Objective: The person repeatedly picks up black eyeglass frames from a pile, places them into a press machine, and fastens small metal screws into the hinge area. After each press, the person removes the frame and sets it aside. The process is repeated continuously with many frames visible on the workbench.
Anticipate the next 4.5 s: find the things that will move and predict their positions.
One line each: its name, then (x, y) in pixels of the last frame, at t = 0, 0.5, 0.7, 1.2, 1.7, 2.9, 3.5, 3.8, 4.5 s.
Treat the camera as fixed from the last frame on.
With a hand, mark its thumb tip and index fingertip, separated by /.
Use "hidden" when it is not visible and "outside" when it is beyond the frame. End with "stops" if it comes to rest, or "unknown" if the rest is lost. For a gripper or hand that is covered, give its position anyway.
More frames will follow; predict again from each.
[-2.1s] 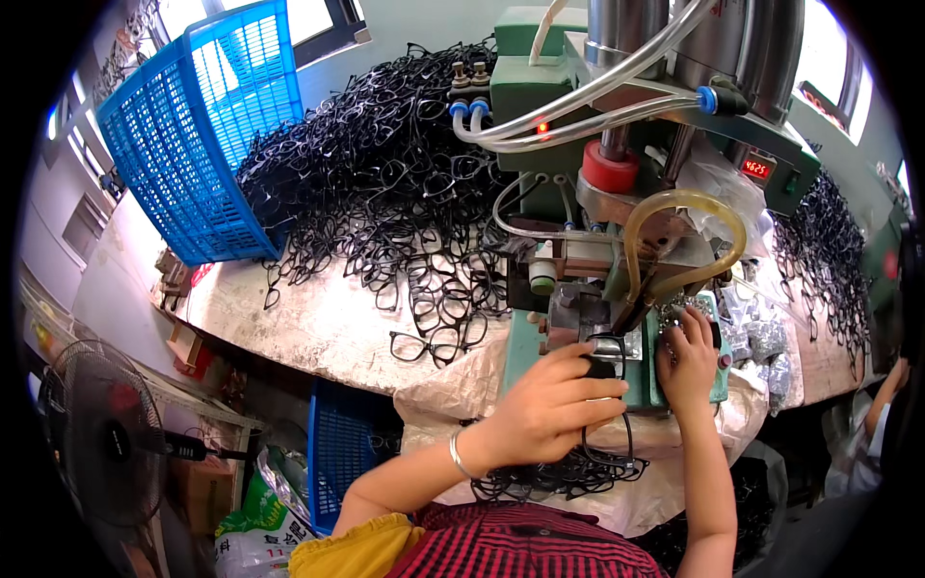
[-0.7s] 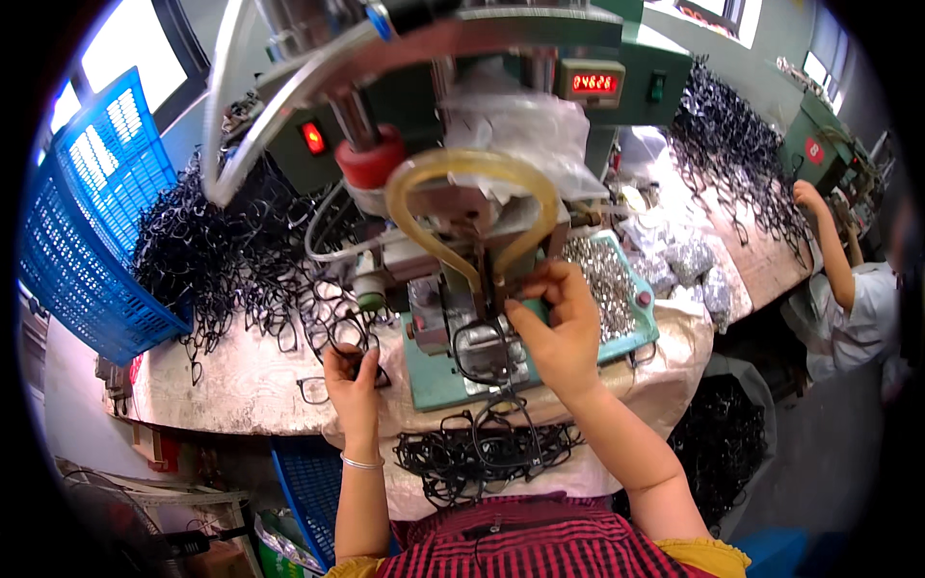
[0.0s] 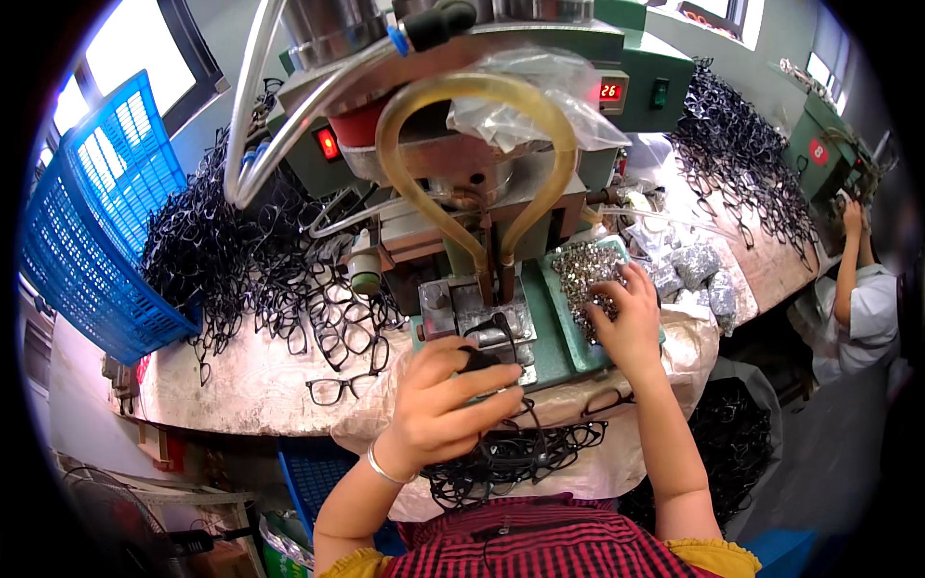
black eyeglass frame: hidden hidden hidden hidden (344, 337) (513, 385) (513, 385) (513, 385) hidden
black eyeglass frame: (344, 387) (344, 387) (344, 387) (344, 387) (344, 387) (344, 387) (317, 386) (251, 339) (331, 334)
left hand: (503, 406)/(517, 392) (458, 434)/(457, 424) (260, 402)/(253, 395) (346, 345)/(344, 339) (335, 336)/(335, 335) (456, 421)/(461, 406) (319, 399)/(322, 392) (256, 336)/(256, 338) (345, 327)/(338, 311)
right hand: (597, 305)/(602, 289) (622, 284)/(624, 281) (646, 299)/(646, 295) (643, 315)/(644, 308) (514, 304)/(525, 279) (591, 279)/(589, 271) (610, 292)/(611, 283) (629, 343)/(631, 334) (499, 314)/(524, 257)

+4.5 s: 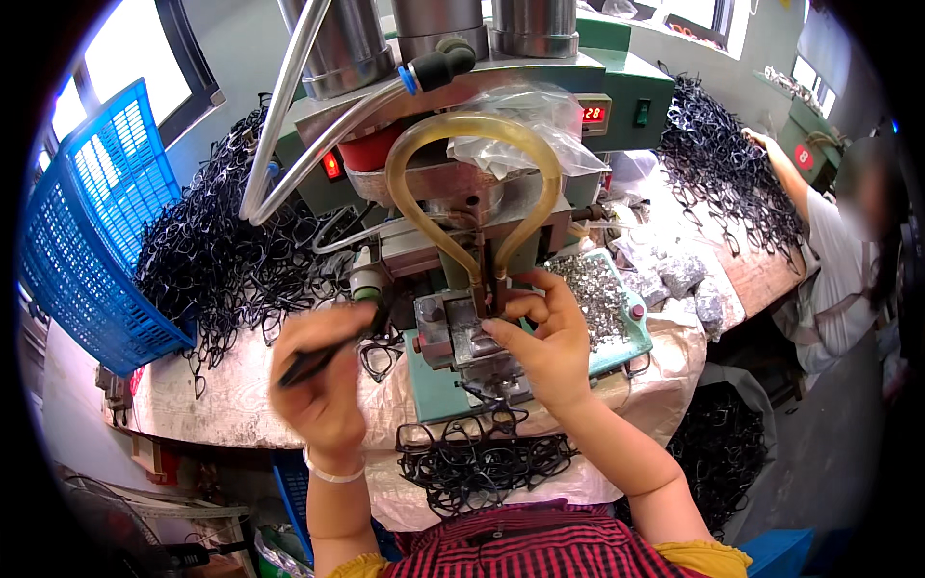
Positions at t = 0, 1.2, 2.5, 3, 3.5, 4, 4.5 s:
bunch of black eyeglass frames: (480, 462) (540, 460) hidden hidden hidden hidden hidden
black eyeglass frame: (332, 347) (442, 388) hidden hidden hidden hidden hidden
black eyeglass frame: hidden hidden (352, 356) (332, 359) (500, 390) (493, 400) (493, 400)
left hand: (349, 339)/(342, 324) (512, 488)/(497, 441) (352, 359)/(343, 345) (331, 358)/(336, 365) (507, 406)/(503, 382) (489, 501)/(479, 481) (322, 395)/(316, 381)
right hand: (492, 327)/(515, 272) (609, 311)/(603, 303) (490, 324)/(509, 270) (615, 357)/(623, 338) (587, 305)/(591, 302) (597, 321)/(596, 312) (594, 320)/(594, 311)

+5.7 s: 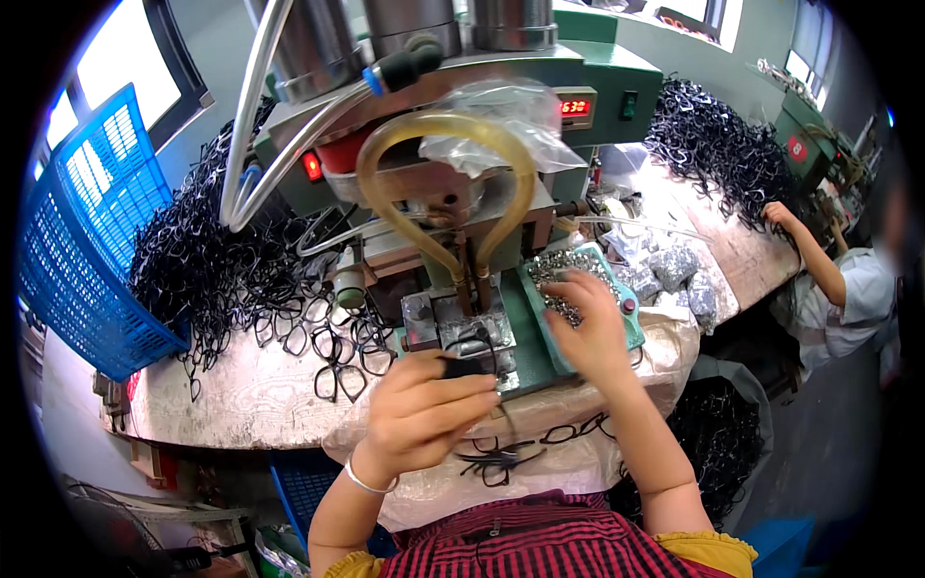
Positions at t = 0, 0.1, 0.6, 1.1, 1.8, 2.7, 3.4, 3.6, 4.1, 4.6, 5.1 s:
black eyeglass frame: hidden hidden hidden hidden (327, 358) (488, 391) (494, 394) (494, 394) (494, 394) hidden hidden
black eyeglass frame: hidden hidden hidden hidden hidden (323, 362) (323, 362) (325, 382) (295, 344) (329, 366) (492, 386)
left hand: (473, 414)/(493, 394) (490, 411)/(503, 397) (408, 430)/(413, 411) (336, 347)/(334, 344) (329, 362)/(331, 349) (491, 409)/(501, 396) (288, 355)/(282, 321) (314, 378)/(323, 356) (307, 344)/(303, 346) (355, 339)/(354, 326) (499, 409)/(506, 392)
right hand: (552, 311)/(551, 291) (586, 311)/(590, 300) (565, 293)/(565, 283) (574, 283)/(574, 275) (494, 310)/(507, 278) (582, 311)/(587, 301) (584, 280)/(583, 272) (570, 294)/(570, 287) (520, 310)/(519, 297) (484, 321)/(501, 270) (579, 314)/(584, 303)

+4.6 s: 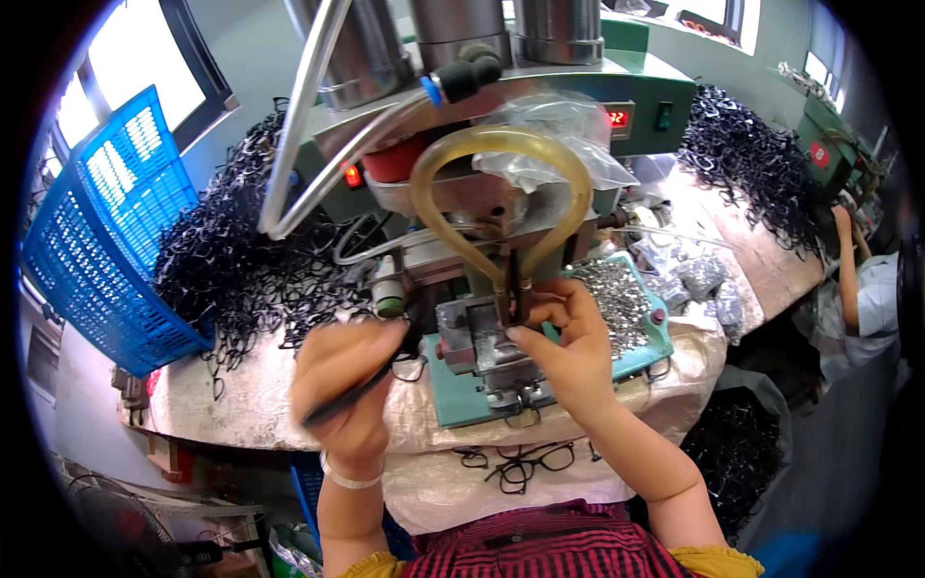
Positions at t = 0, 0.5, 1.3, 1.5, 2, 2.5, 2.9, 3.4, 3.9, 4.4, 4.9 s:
black eyeglass frame: (361, 379) (522, 396) (526, 403) (526, 403) (526, 403) hidden hidden hidden hidden hidden hidden
black eyeglass frame: hidden hidden hidden hidden (333, 340) (355, 334) (521, 400) (516, 406) (516, 406) (516, 406) hidden
black eyeglass frame: hidden (388, 377) (388, 377) (388, 377) (388, 377) (388, 377) (388, 377) (388, 377) (390, 380) (339, 362) (332, 419)
left hand: (390, 352)/(389, 340) (529, 419)/(537, 403) (341, 347)/(345, 338) (360, 368)/(360, 359) (339, 340)/(347, 347) (365, 338)/(368, 322) (522, 419)/(530, 406) (417, 445)/(425, 437) (381, 386)/(377, 376) (340, 349)/(335, 359) (329, 382)/(360, 351)
right hand: (516, 333)/(532, 281) (606, 323)/(612, 312) (605, 302)/(608, 293) (616, 320)/(616, 310) (550, 317)/(553, 306) (510, 332)/(523, 302) (612, 322)/(618, 309) (592, 306)/(593, 296) (605, 304)/(605, 296) (553, 329)/(550, 310) (514, 333)/(530, 281)

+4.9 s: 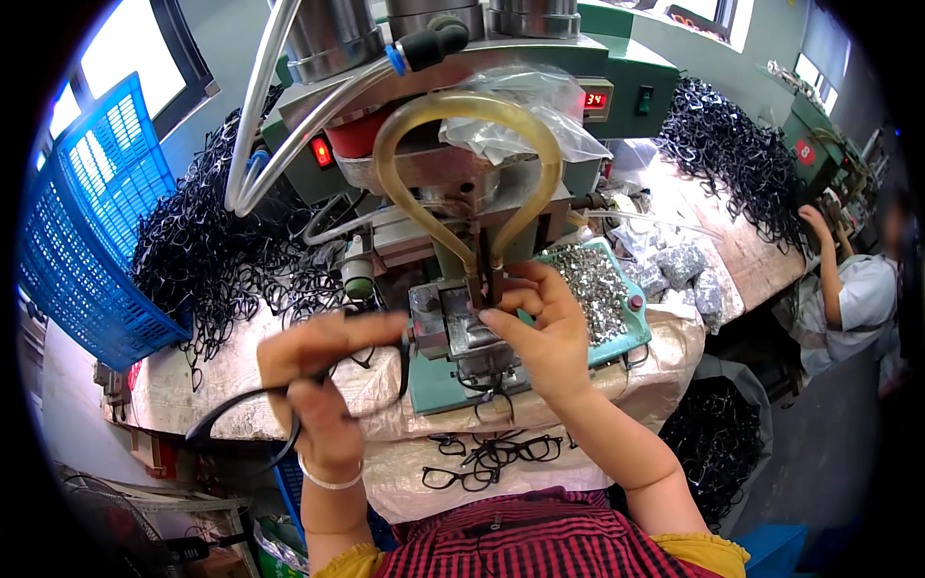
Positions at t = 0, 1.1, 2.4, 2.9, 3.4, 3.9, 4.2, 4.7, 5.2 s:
black eyeglass frame: (301, 402) (503, 391) hidden hidden hidden hidden hidden hidden hidden
black eyeglass frame: hidden hidden (309, 363) (500, 394) (493, 393) (493, 393) (493, 393) (493, 393) hidden
black eyeglass frame: hidden hidden hidden hidden hidden hidden (312, 346) (321, 356) (485, 380)
left hand: (297, 364)/(330, 332) (332, 412)/(331, 411) (292, 348)/(322, 354) (499, 371)/(511, 387) (361, 427)/(364, 414) (363, 361)/(363, 355) (317, 340)/(322, 347) (314, 358)/(311, 358) (472, 410)/(479, 399)
right hand: (488, 316)/(505, 264) (619, 297)/(615, 286) (492, 317)/(512, 268) (586, 310)/(592, 302) (637, 299)/(631, 294) (604, 316)/(607, 308) (572, 329)/(572, 319) (503, 307)/(510, 286) (546, 317)/(548, 289)

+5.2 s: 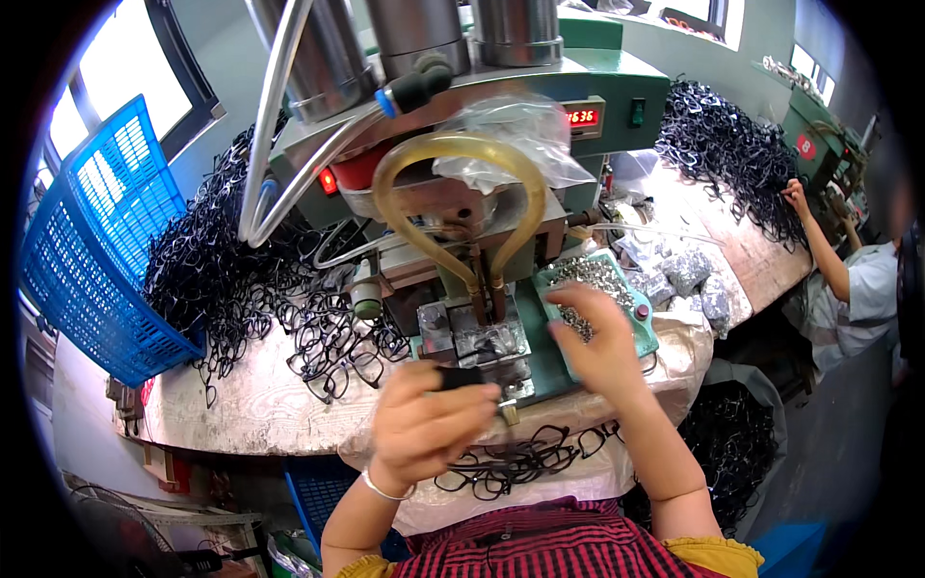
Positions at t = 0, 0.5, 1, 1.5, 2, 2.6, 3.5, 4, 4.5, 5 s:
black eyeglass frame: hidden hidden hidden (304, 380) (338, 382) (510, 404) (505, 403) (505, 403) hidden hidden
black eyeglass frame: hidden hidden hidden hidden hidden hidden (312, 376) (346, 374) (358, 411) (504, 404)
left hand: (482, 421)/(488, 411) (507, 423)/(512, 412) (337, 375)/(351, 370) (277, 360)/(286, 358) (321, 357)/(323, 359) (512, 417)/(522, 400) (315, 379)/(315, 374) (331, 353)/(346, 361) (350, 419)/(355, 408) (503, 419)/(513, 406)
right hand: (555, 330)/(557, 302) (583, 298)/(579, 290) (581, 288)/(580, 280) (619, 350)/(621, 340) (501, 332)/(512, 291) (599, 320)/(603, 307) (617, 318)/(616, 308) (540, 326)/(540, 311) (500, 333)/(515, 285) (591, 320)/(593, 313)

